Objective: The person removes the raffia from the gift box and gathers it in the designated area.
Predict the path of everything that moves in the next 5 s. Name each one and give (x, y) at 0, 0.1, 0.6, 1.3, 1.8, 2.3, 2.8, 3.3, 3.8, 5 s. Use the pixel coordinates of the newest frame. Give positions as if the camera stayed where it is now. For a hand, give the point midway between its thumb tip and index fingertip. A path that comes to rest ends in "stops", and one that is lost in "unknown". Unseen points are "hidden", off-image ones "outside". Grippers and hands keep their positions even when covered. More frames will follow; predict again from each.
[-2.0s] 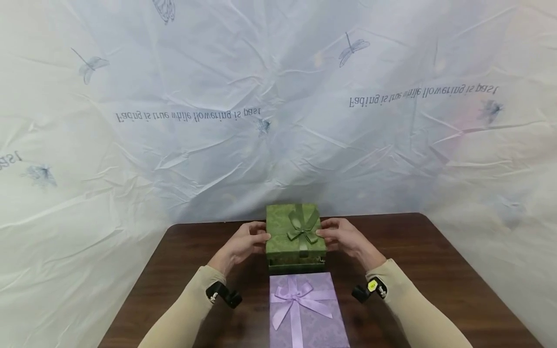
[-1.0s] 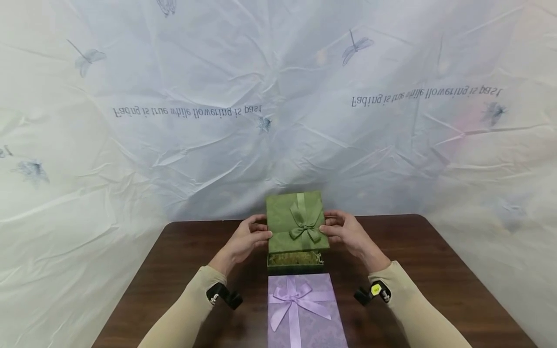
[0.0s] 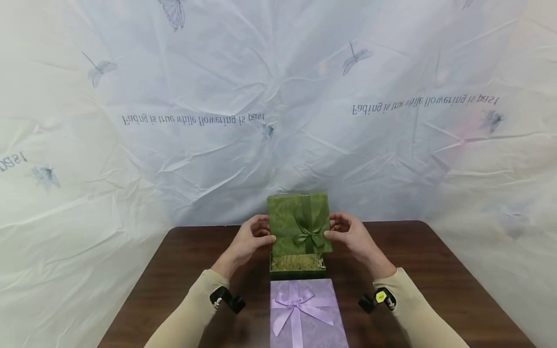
green gift box lid with ribbon bow: (300, 224) (299, 224) (297, 222) (299, 220) (299, 223) (299, 226) (299, 230) (301, 233) stops

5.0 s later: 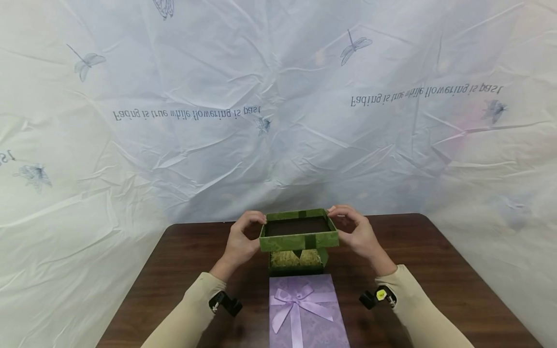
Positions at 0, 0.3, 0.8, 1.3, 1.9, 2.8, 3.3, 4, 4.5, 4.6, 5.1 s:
left hand: (269, 231) (267, 230) (265, 230) (265, 229) (264, 231) (264, 232) (268, 229) (269, 231) (268, 234) (268, 234) (257, 231)

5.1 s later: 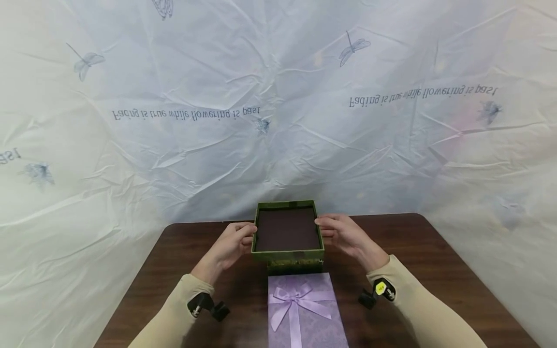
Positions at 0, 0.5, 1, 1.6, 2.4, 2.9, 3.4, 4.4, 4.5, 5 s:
green gift box lid with ribbon bow: (287, 230) (273, 227) (259, 226) (244, 230) (232, 236) (228, 242) (225, 244) (216, 255) (217, 256) (216, 261)
left hand: (257, 232) (244, 230) (225, 233) (209, 236) (201, 242) (195, 247) (196, 249) (186, 256) (187, 257) (185, 263)
right hand: (326, 223) (304, 216) (288, 216) (275, 220) (260, 230) (256, 234) (255, 238) (244, 248) (243, 248) (239, 250)

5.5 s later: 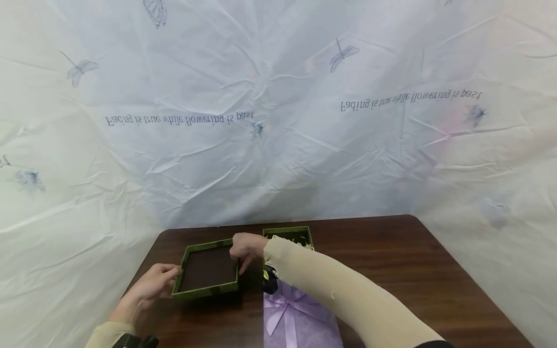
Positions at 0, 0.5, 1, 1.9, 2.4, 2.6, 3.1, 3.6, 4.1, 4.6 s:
right hand: (232, 259) (231, 258) (231, 260) (230, 261) (230, 264) (231, 265) (232, 268) (232, 269) (230, 275) (233, 262)

